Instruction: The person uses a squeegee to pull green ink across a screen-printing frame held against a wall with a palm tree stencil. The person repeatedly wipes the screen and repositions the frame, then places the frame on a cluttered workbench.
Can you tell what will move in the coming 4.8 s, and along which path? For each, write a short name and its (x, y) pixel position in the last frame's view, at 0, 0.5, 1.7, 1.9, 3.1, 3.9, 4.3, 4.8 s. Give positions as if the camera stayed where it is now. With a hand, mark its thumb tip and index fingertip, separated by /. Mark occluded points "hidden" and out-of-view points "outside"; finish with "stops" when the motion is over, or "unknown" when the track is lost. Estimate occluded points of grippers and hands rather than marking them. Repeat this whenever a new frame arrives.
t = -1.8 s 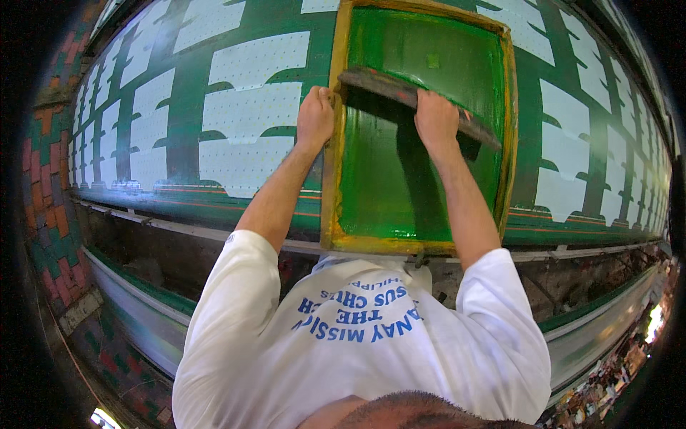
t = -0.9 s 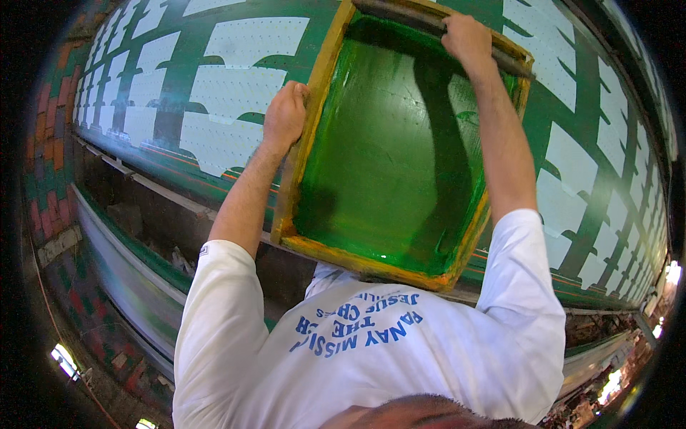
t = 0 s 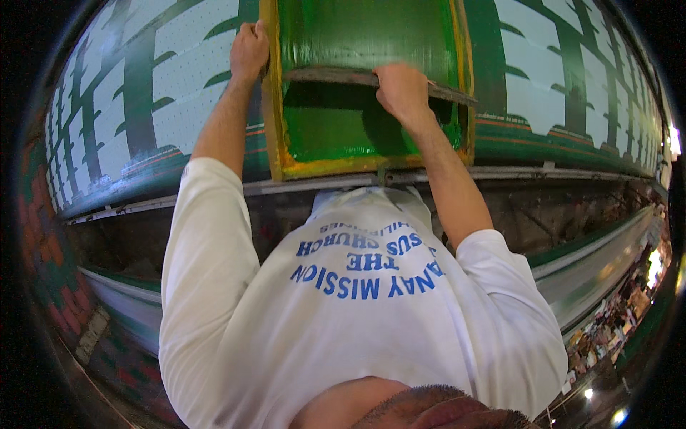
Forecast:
wooden screen-printing frame with green mesh: (370, 59) (371, 67) (375, 50) (402, 48) (492, 82) (509, 90) (520, 74) (521, 65)
paint-stained wooden squeegee: (382, 82) (379, 134) (372, 168) (400, 162) (540, 162) (532, 151) (532, 121) (515, 6)
left hand: (260, 23)/(254, 28) (264, 19)/(254, 23) (242, 33)/(234, 37) (259, 17)/(250, 22) (439, 15)/(420, 13) (447, 22)/(439, 19) (464, 25)/(449, 22) (468, 31)/(456, 30)
right hand: (389, 88)/(381, 80) (394, 141)/(379, 125) (464, 135)/(468, 123) (487, 126)/(490, 115) (553, 176)/(554, 158) (548, 157)/(540, 144) (539, 128)/(537, 113) (521, 10)/(519, 9)

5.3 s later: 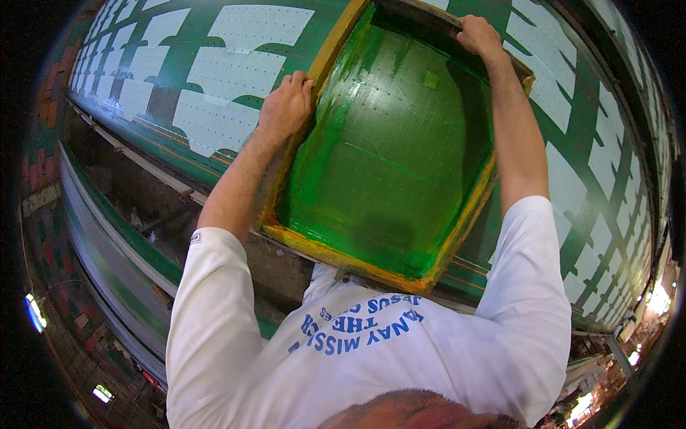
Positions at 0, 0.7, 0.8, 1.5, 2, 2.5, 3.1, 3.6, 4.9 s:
wooden screen-printing frame with green mesh: (397, 139) (392, 165) (389, 167) (390, 160) (394, 160) (402, 155) (518, 223) (516, 244) (527, 224)
paint-stained wooden squeegee: (456, 26) (387, 193) (371, 224) (352, 251) (351, 252) (345, 255) (473, 296) (482, 299) (550, 179)
left hand: (310, 83)/(303, 80) (317, 77)/(313, 73) (318, 75)/(315, 72) (315, 71)/(311, 62) (307, 66)/(299, 61) (297, 61)/(292, 59) (479, 142)/(463, 127) (492, 152)/(476, 137) (496, 168)/(486, 163)
right hand: (456, 33)/(462, 28) (409, 205)/(398, 185) (389, 234)/(382, 215) (359, 265)/(359, 246) (440, 249)/(456, 240) (439, 263)/(452, 250) (523, 285)/(534, 274) (528, 291)/(539, 281) (554, 184)/(553, 175)

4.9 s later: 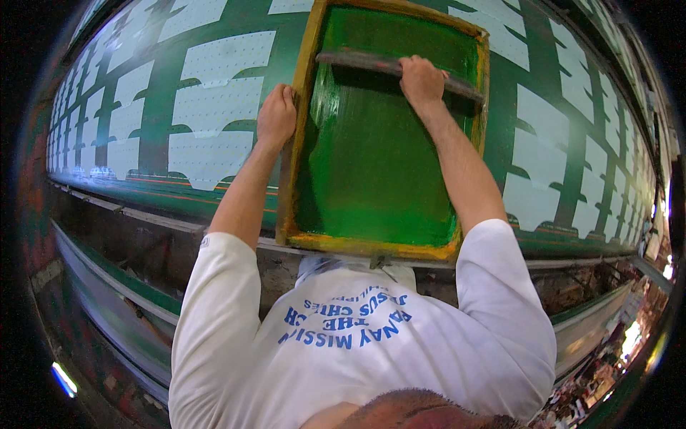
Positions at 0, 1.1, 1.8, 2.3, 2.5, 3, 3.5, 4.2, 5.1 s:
wooden screen-printing frame with green mesh: (388, 129) (385, 163) (391, 141) (397, 134) (392, 135) (396, 135) (510, 165) (492, 168) (519, 162)
paint-stained wooden squeegee: (401, 71) (399, 122) (386, 217) (371, 236) (383, 242) (385, 248) (505, 250) (519, 254) (517, 222)
left hand: (288, 87)/(288, 91) (290, 92)/(287, 84) (302, 82)/(296, 80) (296, 81)/(287, 82) (291, 83)/(285, 85) (271, 79)/(264, 75) (437, 89)/(421, 82) (460, 105)/(443, 95) (474, 112)/(464, 108)
right hand: (409, 73)/(404, 65) (417, 125)/(410, 114) (408, 232)/(397, 215) (433, 237)/(440, 215) (461, 212)/(475, 200) (461, 225)/(471, 209) (539, 223)/(545, 213) (539, 253)/(546, 235) (522, 229)/(523, 216)

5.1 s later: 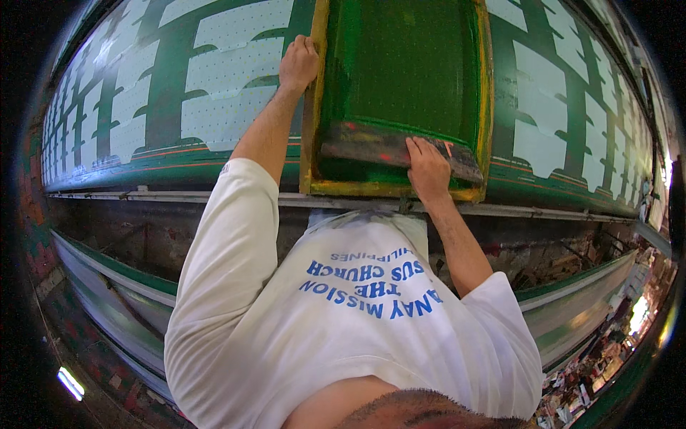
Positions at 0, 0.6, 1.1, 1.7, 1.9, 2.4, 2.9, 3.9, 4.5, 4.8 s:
wooden screen-printing frame with green mesh: (401, 80) (399, 77) (401, 87) (400, 107) (399, 104) (396, 108) (404, 104) (521, 116) (534, 138) (511, 128)
paint-stained wooden squeegee: (401, 149) (406, 6) outside (407, 142) (406, 172) (403, 183) (393, 189) (513, 194) (524, 199) (538, 201)
left hand: (311, 41)/(308, 42) (302, 48)/(299, 52) (302, 50)/(299, 53) (309, 43)/(301, 43) (310, 40)/(303, 40) (307, 36)/(292, 37) (297, 39)/(282, 41) (454, 46)/(434, 41) (476, 65)/(459, 58) (479, 64)/(461, 58)
right hand: (417, 159)/(412, 141) (413, 7)/(415, 7) outside (428, 150)/(416, 135) (419, 175)/(411, 160) (413, 193)/(407, 174) (470, 165)/(480, 147) (551, 180)/(557, 161) (560, 189)/(566, 174) (544, 218)/(544, 205)

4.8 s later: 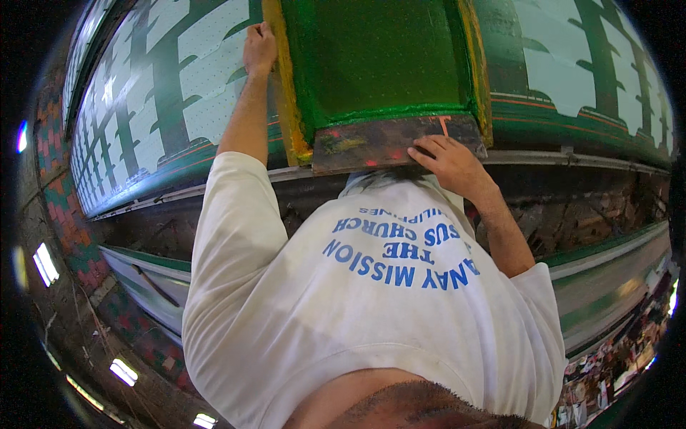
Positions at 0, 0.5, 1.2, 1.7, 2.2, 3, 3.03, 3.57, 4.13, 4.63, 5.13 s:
wooden screen-printing frame with green mesh: (381, 56) (376, 38) (374, 37) (375, 33) (378, 49) (380, 31) (381, 30) (381, 28) (382, 22) (527, 37) (547, 47)
paint-stained wooden squeegee: (397, 144) (399, 135) outside outside (378, 10) (400, 129) (401, 132) (402, 139) (392, 146) (539, 139) (555, 142)
left hand: (265, 23)/(260, 27) (266, 21)/(267, 27) (261, 29)/(263, 40) (265, 29)/(262, 41) (263, 24)/(262, 33) (280, 24)/(271, 28) (280, 24)/(271, 28) (269, 26)/(262, 29) (257, 28)/(250, 32) outside outside
right hand: (433, 166)/(412, 148) (416, 139)/(403, 120) outside outside (394, 8)/(389, 4) (430, 133)/(411, 116) (429, 138)/(408, 119) (492, 93)/(499, 79) (483, 98)/(493, 86) (588, 112)/(589, 99) (598, 116)/(602, 104)

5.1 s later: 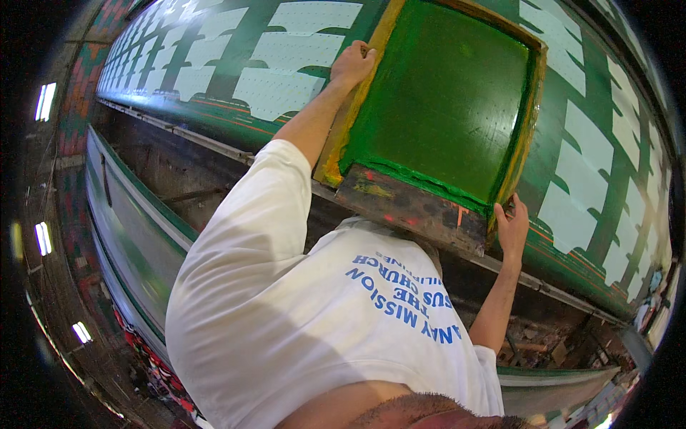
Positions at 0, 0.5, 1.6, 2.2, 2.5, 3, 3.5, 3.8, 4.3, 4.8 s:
wooden screen-printing frame with green mesh: (442, 107) (446, 110) (443, 118) (442, 106) (440, 106) (442, 111) (438, 118) (436, 123) (439, 135) (430, 133)
paint-stained wooden squeegee: (412, 209) (415, 202) (428, 134) (474, 32) (472, 38) (472, 20) (469, 76) (451, 148) (421, 195) (417, 213)
left hand: (373, 50)/(363, 47) (371, 45)/(367, 48) (363, 47)/(370, 51) (362, 51)/(358, 55) (361, 52)/(358, 56) (358, 52)/(354, 55) (360, 46)/(356, 49) (365, 43)/(360, 44) (376, 44)/(365, 41) (366, 41)/(354, 39)
right hand: (498, 205)/(515, 195) (434, 224)/(426, 204) (438, 141)/(439, 129) (476, 36)/(478, 37) (475, 42)/(475, 39) (475, 26)/(476, 22) (470, 80)/(472, 81) (450, 155)/(452, 150) (435, 207)/(430, 187) (415, 226)/(416, 205)

